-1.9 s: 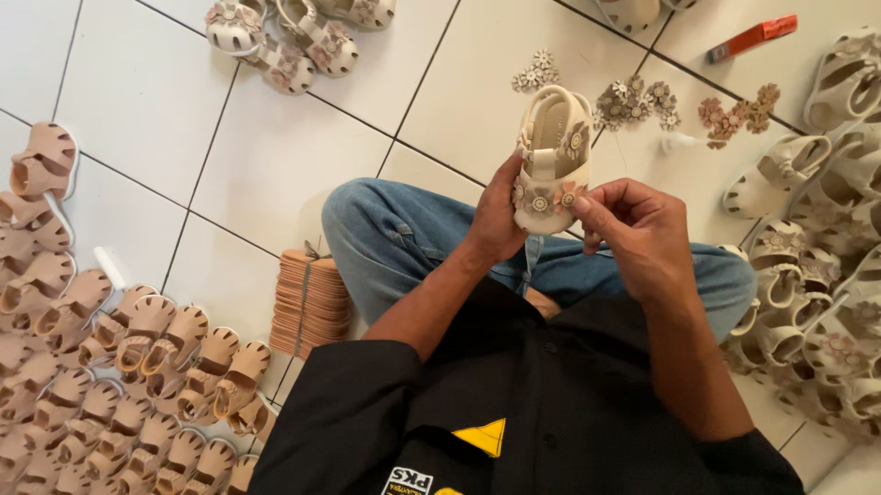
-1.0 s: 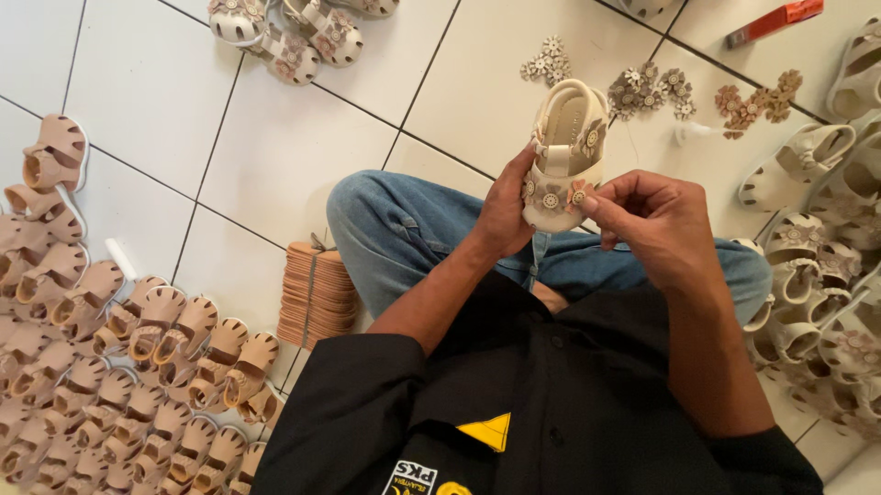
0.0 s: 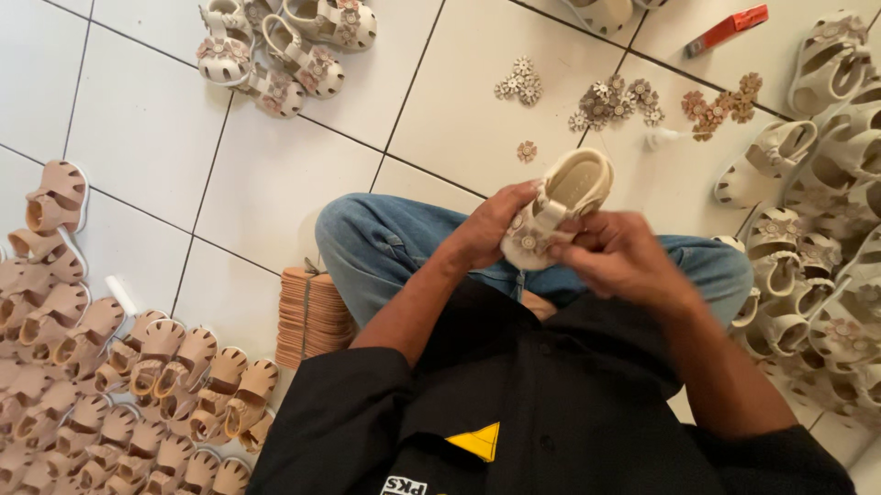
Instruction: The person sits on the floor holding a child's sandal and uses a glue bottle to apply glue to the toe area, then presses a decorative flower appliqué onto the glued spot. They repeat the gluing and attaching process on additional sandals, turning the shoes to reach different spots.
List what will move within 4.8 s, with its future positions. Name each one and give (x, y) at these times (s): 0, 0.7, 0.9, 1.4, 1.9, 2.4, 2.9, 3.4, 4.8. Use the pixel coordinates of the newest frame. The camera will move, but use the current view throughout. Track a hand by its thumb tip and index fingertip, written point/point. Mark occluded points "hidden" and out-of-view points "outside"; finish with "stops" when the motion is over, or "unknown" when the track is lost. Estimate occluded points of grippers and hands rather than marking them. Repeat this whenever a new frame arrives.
cream sandal with pink and grey flowers: (556, 209) (570, 247) (573, 250) (575, 249) (544, 199) (539, 195) (551, 207) (552, 218) (257, 45)
left hand: (534, 185)/(566, 196) (559, 219)/(578, 232) (563, 224)/(583, 238) (566, 224)/(586, 240) (522, 182)/(575, 196) (508, 187)/(554, 190) (516, 200)/(542, 188) (524, 207)/(561, 205) (312, 128)/(336, 116)
right hand: (554, 252)/(547, 244) (562, 290)/(558, 299) (564, 288)/(552, 282) (573, 285)/(563, 269) (594, 251)/(594, 224) (565, 257)/(570, 222) (574, 229)/(596, 201) (580, 239)/(594, 220) (564, 280)/(565, 257)

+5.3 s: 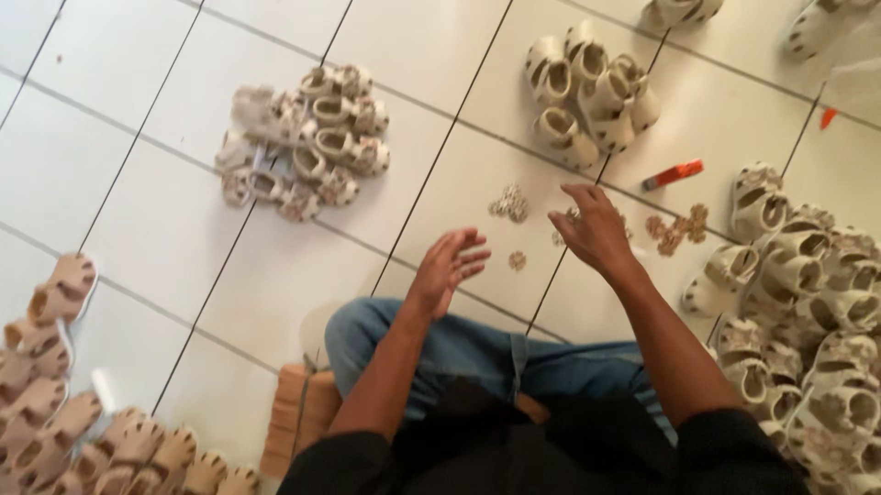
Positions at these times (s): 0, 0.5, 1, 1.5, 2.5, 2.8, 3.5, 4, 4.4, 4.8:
cream child's sandal: (564, 138) (543, 119) (499, 275) (485, 313) (443, 298) (430, 290) stops
white glue bottle: (647, 251) (647, 251) (647, 251) (647, 251) (528, 414) (480, 452) (406, 469) (410, 462) (406, 468) (416, 470)
left hand: (458, 234)/(475, 231) (459, 206)/(473, 206) (468, 245)/(518, 252) (460, 297)/(515, 309) (380, 298)/(433, 304) (354, 289)/(408, 292) (335, 280)/(386, 280) (330, 283)/(385, 281) (331, 283)/(385, 283) (336, 282)/(392, 286)
right hand: (550, 213)/(562, 182) (547, 111)/(547, 97) (518, 295)/(529, 261) (600, 326)/(629, 312) (546, 422)/(538, 396) (490, 451)/(503, 437) (419, 457)/(429, 444) (424, 457)/(434, 439) (420, 458)/(428, 442) (430, 463)/(438, 446)

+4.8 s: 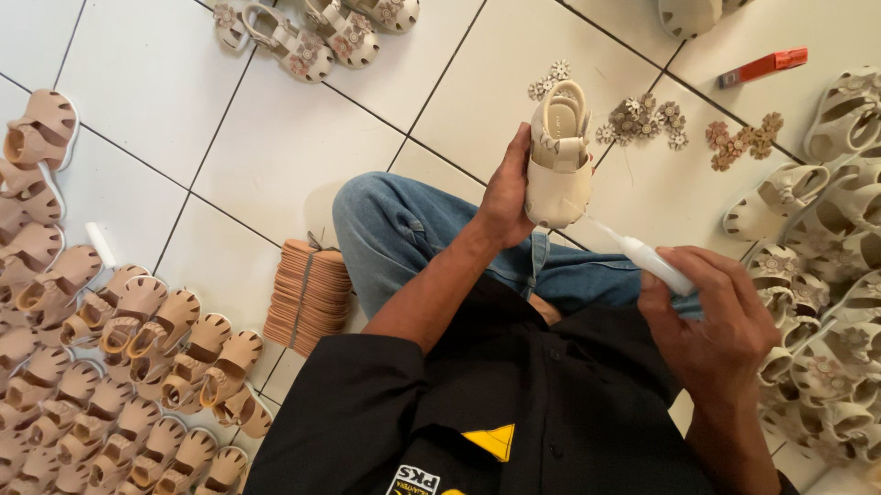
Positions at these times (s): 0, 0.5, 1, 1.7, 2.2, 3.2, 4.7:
cream child's sandal: (560, 155) (567, 155) (571, 149) (569, 146) (573, 145) (566, 134) (537, 49)
white glue bottle: (657, 264) (666, 267) (673, 261) (667, 259) (669, 256) (700, 221) (660, 132)
left hand: (522, 127)/(578, 136) (532, 126)/(585, 134) (534, 120)/(587, 128) (534, 117)/(586, 123) (536, 115)/(593, 122) (531, 103)/(590, 110) (507, 9)/(566, 17)
right hand: (650, 267)/(672, 250) (660, 263)/(683, 253) (670, 256)/(692, 245) (666, 254)/(689, 239) (670, 254)/(693, 243) (727, 221)/(742, 200) (613, 74)/(637, 51)

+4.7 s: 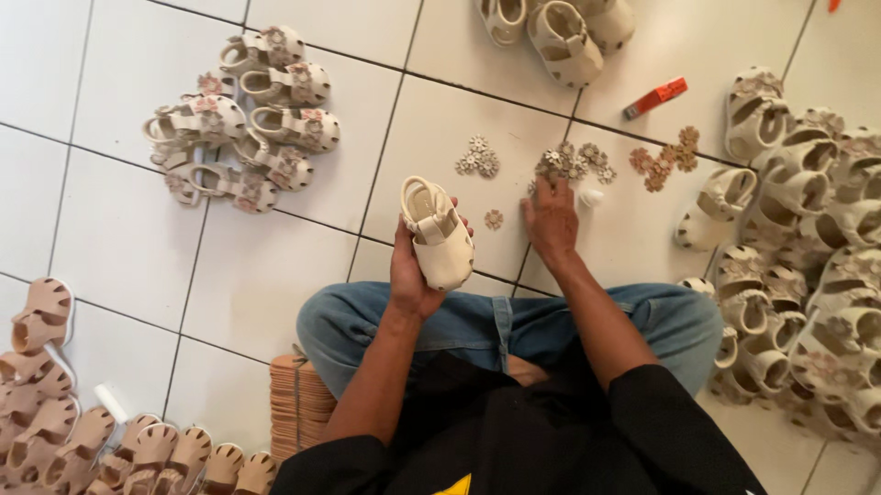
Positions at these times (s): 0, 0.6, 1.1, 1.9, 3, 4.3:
cream child's sandal: (438, 232) (443, 245) (459, 267) (481, 279) (482, 283) (512, 326)
grey flower appliqué: hidden (543, 201) (551, 257) (495, 338) (495, 330) (504, 365)
left hand: (403, 211)/(453, 201) (406, 226)/(457, 214) (421, 247)/(477, 235) (439, 260)/(488, 255) (437, 267)/(477, 255) (489, 282)/(530, 295)
right hand: (523, 198)/(536, 174) (535, 212)/(536, 207) (560, 262)/(553, 245) (509, 348)/(511, 340) (504, 336)/(509, 340) (512, 382)/(509, 370)

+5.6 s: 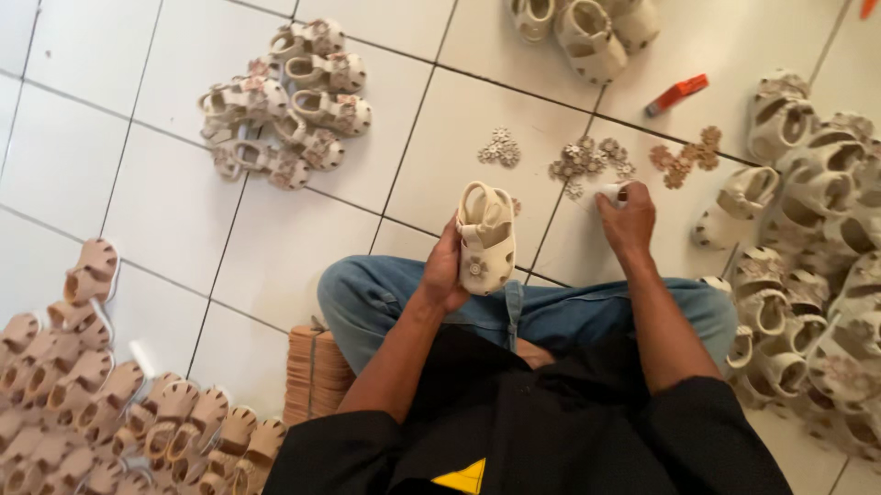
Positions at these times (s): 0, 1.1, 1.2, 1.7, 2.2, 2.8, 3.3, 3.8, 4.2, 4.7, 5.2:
cream child's sandal: (486, 238) (488, 250) (487, 251) (484, 253) (486, 254) (490, 253) (492, 252) (474, 241) (462, 226) (456, 226) (465, 244)
white glue bottle: (613, 194) (540, 287) (539, 287) (542, 289) (548, 289) (552, 284) (561, 286) (641, 193) (614, 173) (607, 178) (607, 178)
grey flower appliqué: (476, 267) (466, 285) (465, 285) (462, 289) (465, 289) (466, 288) (466, 289) (449, 275) (437, 256) (431, 255) (439, 276)
grey flower appliqué: (574, 190) (574, 190) (574, 190) (574, 190) (574, 190) (574, 190) (574, 190) (574, 190) (574, 190) (564, 193) (552, 198)
left hand: (456, 214)/(492, 211) (456, 231)/(492, 230) (456, 231)/(491, 231) (453, 234)/(490, 235) (453, 235)/(490, 234) (457, 233)/(494, 234) (462, 233)/(498, 232) (443, 228)/(483, 225) (439, 208)/(483, 209) (423, 204)/(475, 209) (440, 225)/(482, 226)
right hand: (589, 185)/(613, 178) (543, 290)/(546, 276) (541, 289)/(543, 275) (538, 294)/(544, 280) (537, 296)/(546, 280) (545, 288)/(549, 273) (549, 291)/(559, 276) (619, 198)/(639, 187) (600, 167)/(619, 160) (539, 165)/(552, 157) (552, 193)/(543, 182)

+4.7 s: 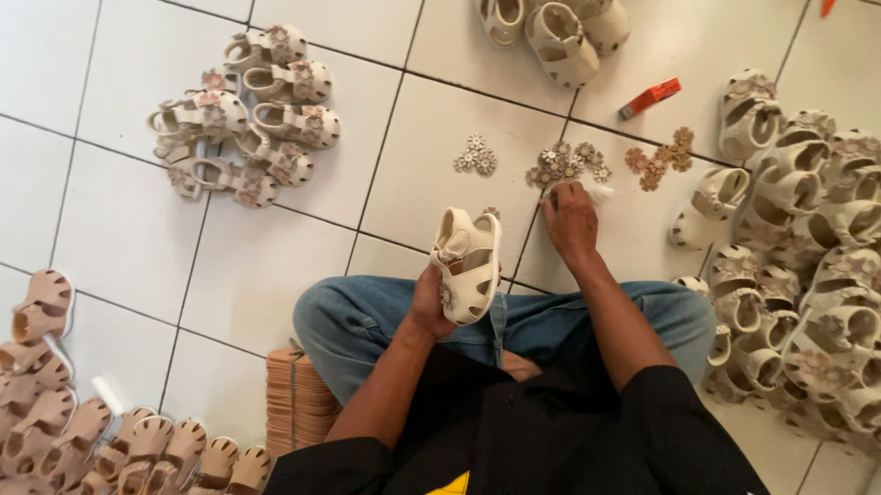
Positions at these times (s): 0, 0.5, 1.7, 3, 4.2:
cream child's sandal: (468, 265) (477, 281) (485, 291) (487, 343) (480, 364)
grey flower appliqué: (446, 296) (453, 313) (468, 325) (465, 348) (451, 368)
grey flower appliqué: (552, 213) (549, 225) (496, 264) hidden hidden
left hand: (436, 246)/(485, 248) (452, 265)/(492, 263) (459, 270)/(493, 271) (493, 299)/(512, 303) (498, 320)/(510, 335)
right hand: (539, 196)/(551, 188) (561, 236)/(551, 223) (489, 284)/(493, 285) (521, 352)/(518, 335) (524, 380)/(514, 367)

